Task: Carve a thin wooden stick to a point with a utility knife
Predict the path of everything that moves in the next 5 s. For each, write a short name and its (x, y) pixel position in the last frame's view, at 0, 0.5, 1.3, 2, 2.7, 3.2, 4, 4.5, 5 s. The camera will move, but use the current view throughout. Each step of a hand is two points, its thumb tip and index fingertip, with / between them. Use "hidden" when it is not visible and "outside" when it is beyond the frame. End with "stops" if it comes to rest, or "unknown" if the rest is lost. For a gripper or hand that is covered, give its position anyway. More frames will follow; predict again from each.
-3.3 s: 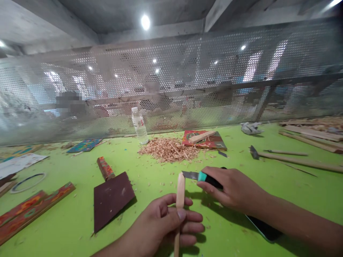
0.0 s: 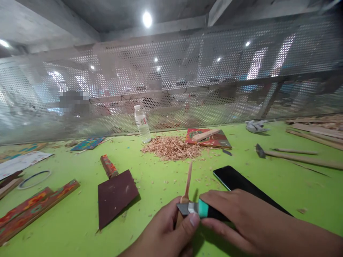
thin wooden stick: (185, 196) (186, 194) (183, 195) (184, 195) (181, 193) (177, 189) (183, 192) (182, 195) (181, 192)
black and teal utility knife: (213, 212) (213, 210) (210, 210) (212, 213) (211, 212) (205, 206) (211, 211) (210, 212) (212, 197)
left hand: (201, 212)/(194, 222) (203, 210)/(201, 217) (198, 201)/(191, 222) (200, 203)/(193, 221) (201, 200)/(188, 222) (191, 188)/(183, 221) (202, 207)/(198, 215) (197, 201)/(192, 220) (194, 195)/(189, 221)
right hand: (201, 221)/(206, 222) (201, 218)/(204, 215) (195, 214)/(199, 213) (200, 223)/(203, 220) (197, 218)/(202, 217) (193, 213)/(195, 204) (200, 218)/(200, 213) (196, 217)/(199, 214) (200, 203)/(200, 199)

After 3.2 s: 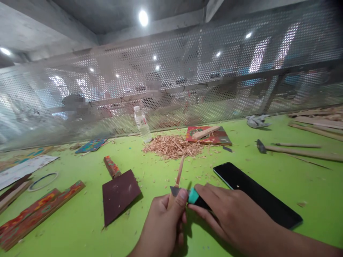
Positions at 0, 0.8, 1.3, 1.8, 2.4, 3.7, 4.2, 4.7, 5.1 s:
thin wooden stick: (176, 187) (182, 190) (181, 193) (180, 190) (182, 191) (182, 189) (183, 191) (181, 191) (179, 190)
black and teal utility knife: (203, 202) (209, 207) (208, 208) (209, 194) (208, 208) (213, 206) (212, 207) (215, 186) (219, 192)
left hand: (189, 186)/(183, 217) (200, 204)/(197, 211) (196, 197)/(192, 217) (192, 192)/(190, 218) (196, 202)/(197, 213) (198, 204)/(193, 209) (198, 201)/(195, 210) (194, 198)/(191, 212) (195, 197)/(190, 211)
right hand: (192, 209)/(195, 201) (200, 214)/(200, 210) (196, 213)/(199, 210) (198, 199)/(199, 196) (200, 215)/(200, 212) (205, 212)/(207, 212) (200, 213)/(206, 213) (205, 190)/(208, 188) (207, 191)/(211, 194)

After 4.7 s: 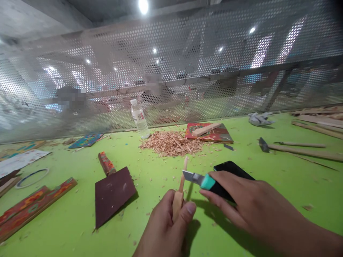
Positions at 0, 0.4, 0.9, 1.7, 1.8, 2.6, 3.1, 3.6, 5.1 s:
thin wooden stick: (180, 192) (177, 191) (177, 192) (190, 192) (200, 192) (187, 180) (186, 180) (188, 182) (191, 181)
black and teal utility knife: (218, 188) (219, 193) (225, 215) stops
black smartphone: (240, 173) (240, 173) (251, 199) (263, 195) (263, 196) (267, 199) (270, 205) (259, 195) (255, 191)
left hand: (194, 201)/(189, 215) (195, 200)/(188, 214) (200, 201)/(189, 212) (202, 197)/(191, 221) (208, 192)/(198, 218) (188, 177)/(192, 188) (185, 176)/(186, 194) (187, 178)/(187, 198) (186, 179)/(186, 199)
right hand: (207, 194)/(209, 189) (207, 192)/(210, 195) (232, 177)/(222, 167) (254, 181)/(297, 194) (269, 196)/(320, 203) (255, 180)/(312, 192) (280, 208)/(319, 202) (260, 195)/(316, 203) (245, 180)/(280, 182)

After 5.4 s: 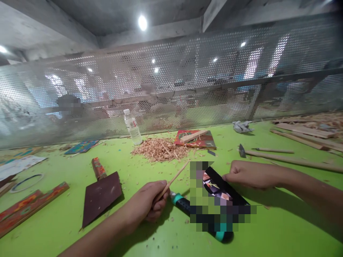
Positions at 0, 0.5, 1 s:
right hand: (220, 180)/(245, 185) (212, 180)/(241, 180) (213, 176)/(240, 175)

